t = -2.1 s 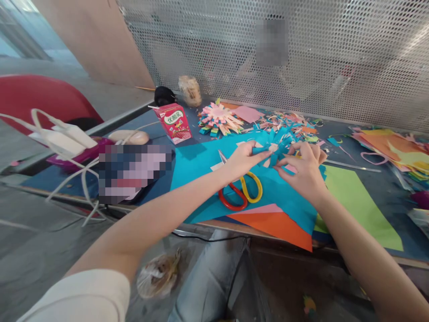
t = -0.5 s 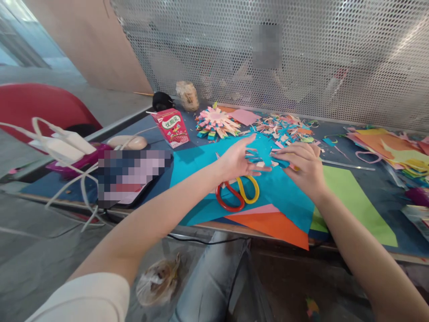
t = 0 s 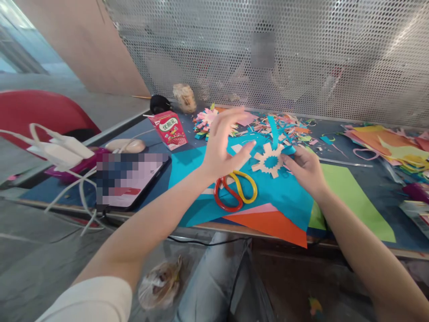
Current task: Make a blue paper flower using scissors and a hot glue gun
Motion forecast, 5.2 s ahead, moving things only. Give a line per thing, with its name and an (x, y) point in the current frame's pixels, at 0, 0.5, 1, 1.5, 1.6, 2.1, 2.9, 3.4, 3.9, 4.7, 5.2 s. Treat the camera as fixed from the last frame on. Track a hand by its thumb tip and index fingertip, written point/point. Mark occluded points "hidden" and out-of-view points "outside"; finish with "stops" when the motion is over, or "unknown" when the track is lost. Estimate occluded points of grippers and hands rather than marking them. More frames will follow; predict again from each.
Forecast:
blue and peach paper flower: (271, 161) (266, 166) (272, 161) (283, 171) (283, 172) (283, 170) (264, 166) (263, 168) (281, 157) (273, 159) (272, 158)
left hand: (256, 142)/(255, 121) (261, 149)/(268, 145) (269, 162)/(272, 150) (275, 184)/(280, 181) (275, 182)/(277, 180) (270, 179)/(278, 175) (266, 159)/(263, 152) (265, 155)/(261, 152) (265, 145)/(259, 156) (267, 166)/(259, 156) (268, 164)/(260, 153)
right hand: (281, 156)/(281, 161) (275, 161)/(275, 164) (286, 165)/(278, 161) (297, 180)/(280, 180) (295, 179)/(281, 179) (289, 177)/(282, 171) (275, 164)/(276, 167) (273, 165)/(275, 170) (289, 168)/(277, 165) (279, 178)/(266, 178) (277, 174)/(263, 175)

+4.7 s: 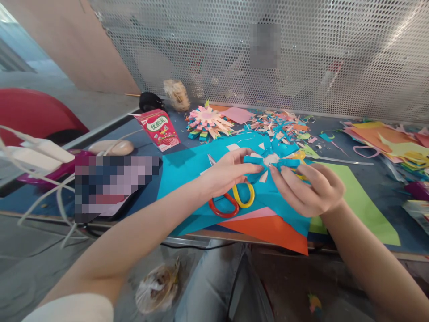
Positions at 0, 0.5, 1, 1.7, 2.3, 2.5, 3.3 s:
blue and peach paper flower: (271, 160) (270, 159) (271, 151) (258, 180) (257, 182) (257, 181) (264, 168)
left hand: (264, 168)/(256, 157) (265, 167)/(257, 154) (255, 144)/(253, 151) (265, 159)/(261, 158) (261, 155)/(259, 161) (264, 157)/(260, 160) (250, 144)/(248, 140)
right hand: (277, 181)/(263, 182) (275, 177)/(260, 178) (286, 166)/(274, 156) (266, 174)/(274, 181) (264, 176)/(270, 182) (263, 176)/(273, 182) (269, 164)/(280, 171)

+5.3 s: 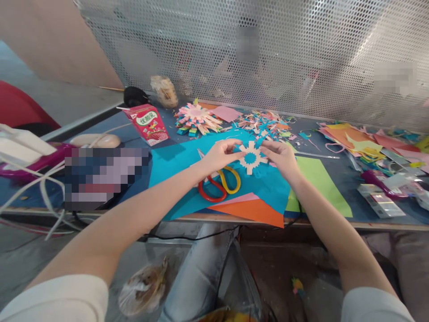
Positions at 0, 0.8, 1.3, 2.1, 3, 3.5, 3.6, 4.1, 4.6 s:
red and yellow scissors: (217, 180) (217, 180) (217, 180) (220, 168) (244, 144) (260, 141) (261, 138) (261, 139) (269, 131)
left hand: (247, 154)/(244, 147) (212, 130)/(212, 121) (192, 184)/(195, 173) (183, 208)/(192, 191) (213, 157)/(214, 158) (212, 151)/(212, 140) (210, 150)/(211, 141) (207, 141)/(207, 140) (199, 157)/(202, 152)
right hand: (259, 148)/(258, 145) (253, 155)/(259, 152) (253, 155)/(253, 158) (230, 178)/(226, 178) (263, 145)/(260, 149) (274, 142)/(269, 143) (275, 142)/(269, 143) (274, 143)/(269, 145) (274, 147)/(269, 135)

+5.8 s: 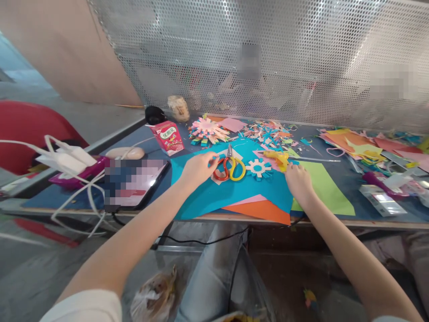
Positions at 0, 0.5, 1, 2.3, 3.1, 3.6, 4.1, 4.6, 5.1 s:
red and yellow scissors: (230, 165) (230, 165) (230, 165) (230, 165) (230, 165) (228, 164) (255, 168) (278, 172) (279, 176)
yellow hot glue gun: (279, 160) (279, 160) (279, 160) (293, 152) (292, 157) stops
left hand: (217, 161)/(217, 158) (216, 164)/(215, 167) (258, 160)/(260, 154) (285, 150)/(286, 143) (232, 145)/(236, 146) (225, 163)/(221, 156) (210, 142)/(213, 139) (238, 146)/(240, 139) (237, 133)/(239, 130)
right hand: (290, 172)/(289, 167) (285, 171)/(290, 169) (297, 157)/(296, 158) (311, 147)/(306, 146) unknown

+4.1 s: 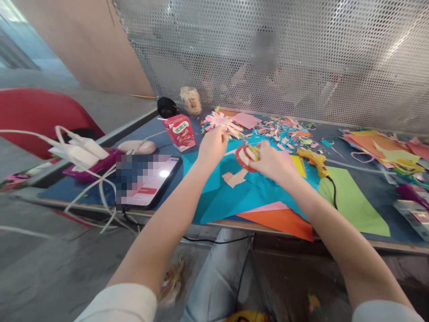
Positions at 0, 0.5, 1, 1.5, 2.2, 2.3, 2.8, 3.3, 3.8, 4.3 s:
red and yellow scissors: (274, 172) (300, 177) (301, 180) (304, 179) (306, 177) (307, 178) (309, 178) (309, 178) (307, 190) (307, 190)
peach paper offcut: (236, 175) (236, 175) (236, 175) (236, 175) (236, 175) (236, 175) (236, 175) (236, 175) (236, 175) (241, 164)
left hand: (225, 139)/(228, 135) (252, 144)/(255, 136) (251, 130)/(253, 126) (248, 138)/(253, 133) (262, 126)/(266, 112) (254, 133)/(259, 117) (279, 138)/(280, 135) (259, 116)/(259, 108) (243, 153)/(243, 140) (231, 164)/(237, 154)

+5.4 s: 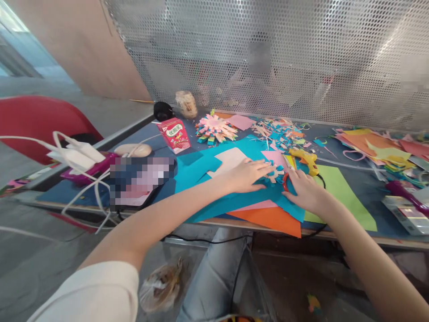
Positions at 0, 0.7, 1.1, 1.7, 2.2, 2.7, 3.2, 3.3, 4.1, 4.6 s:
blue and peach paper flower: (271, 174) (265, 174) (261, 166) (249, 148) (252, 151) (254, 152) (251, 148) (250, 148) (251, 141) (256, 137)
left hand: (263, 185)/(272, 168) (255, 182)/(262, 174) (257, 172)/(257, 152) (245, 152)/(239, 152) (250, 159)/(248, 159) (252, 159)/(248, 160) (245, 150)/(244, 151) (245, 151)/(241, 154) (240, 144)/(240, 148) (234, 138)/(236, 145)
right hand: (284, 191)/(284, 167) (273, 177)/(277, 171) (268, 161)/(264, 152) (254, 152)/(258, 150) (259, 142)/(263, 145) (263, 140)/(266, 144) (251, 158)/(261, 150) (250, 159)/(261, 151) (254, 150)/(262, 146) (261, 144)/(268, 142)

